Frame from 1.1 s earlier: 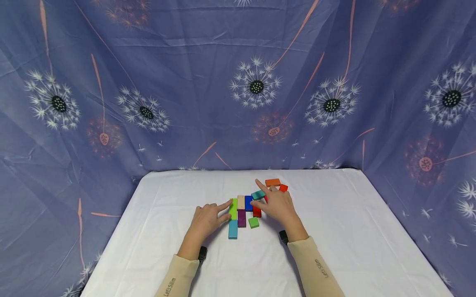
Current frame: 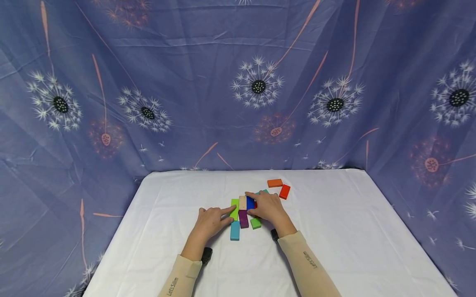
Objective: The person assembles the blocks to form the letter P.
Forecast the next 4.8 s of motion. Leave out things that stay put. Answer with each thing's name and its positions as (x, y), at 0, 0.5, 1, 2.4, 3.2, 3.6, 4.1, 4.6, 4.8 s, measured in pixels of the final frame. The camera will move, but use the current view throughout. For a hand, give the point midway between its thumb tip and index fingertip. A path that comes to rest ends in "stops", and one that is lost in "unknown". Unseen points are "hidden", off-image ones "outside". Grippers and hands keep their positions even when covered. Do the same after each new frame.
beige wooden block: (243, 203) (243, 203) (244, 203) (240, 189) (238, 193) stops
right hand: (247, 205) (246, 205) (245, 206) (242, 190) (240, 195) (240, 196) (243, 194) (251, 206) (252, 206)

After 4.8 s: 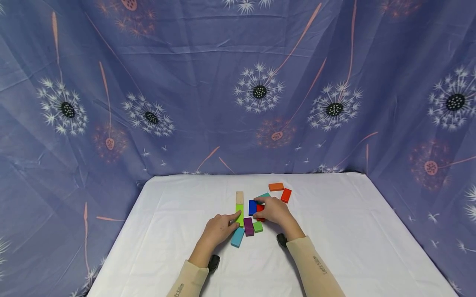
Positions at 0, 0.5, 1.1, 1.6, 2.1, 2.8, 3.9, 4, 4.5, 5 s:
dark blue block: (253, 208) (253, 208) (254, 205) (249, 189) (246, 184) (243, 183) stops
left hand: (240, 221) (240, 221) (240, 220) (241, 220) (241, 220) (240, 220) (241, 221) (240, 220) (239, 217) (240, 210)
right hand: (253, 210) (254, 210) (255, 207) (251, 190) (247, 184) (244, 183) (241, 186) (241, 187) (250, 191) (254, 219)

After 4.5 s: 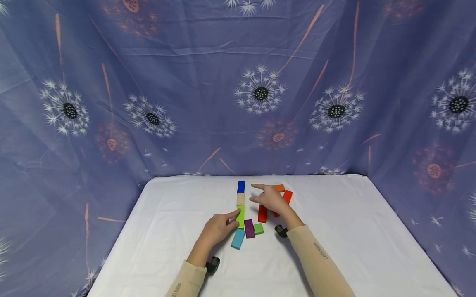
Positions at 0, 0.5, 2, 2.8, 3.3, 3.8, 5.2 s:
purple block: (249, 229) (249, 229) (249, 229) (250, 230) (249, 237) (239, 260) (236, 258)
right hand: (250, 193) (255, 221) (241, 244) (252, 233) (251, 241) (240, 266) (241, 267)

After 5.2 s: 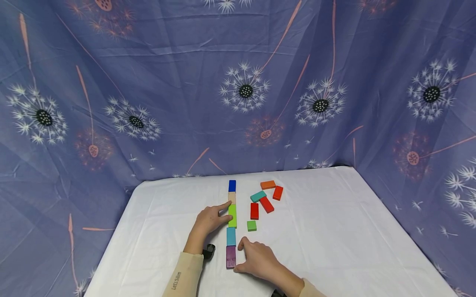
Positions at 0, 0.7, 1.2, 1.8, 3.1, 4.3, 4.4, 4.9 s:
orange block: (268, 185) (268, 185) (268, 185) (268, 185) (268, 185) (262, 184) (260, 183) (250, 181)
right hand: (236, 265) (250, 231) (268, 198) (274, 182) (274, 185) (269, 184) (266, 183) (256, 182)

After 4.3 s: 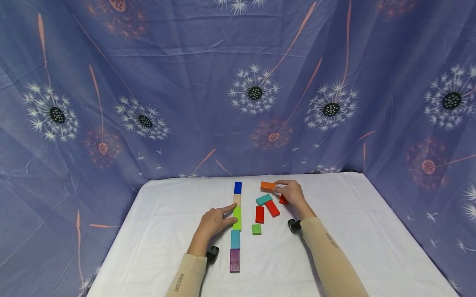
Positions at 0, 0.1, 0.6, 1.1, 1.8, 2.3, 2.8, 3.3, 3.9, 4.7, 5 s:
orange block: (269, 187) (266, 186) (256, 184) (251, 187) stops
right hand: (275, 187) (273, 186) (262, 185) (258, 187) (254, 188) (254, 186) (261, 183) (279, 185) (277, 202) (278, 216) (279, 214)

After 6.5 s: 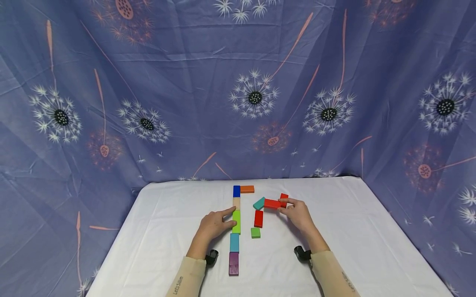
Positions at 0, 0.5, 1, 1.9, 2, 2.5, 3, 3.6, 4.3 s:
red block: (272, 205) (269, 193) (266, 189) (264, 188) stops
right hand: (280, 206) (276, 194) (273, 191) (270, 188) (270, 188) (269, 190) (268, 191) (267, 190) (270, 183)

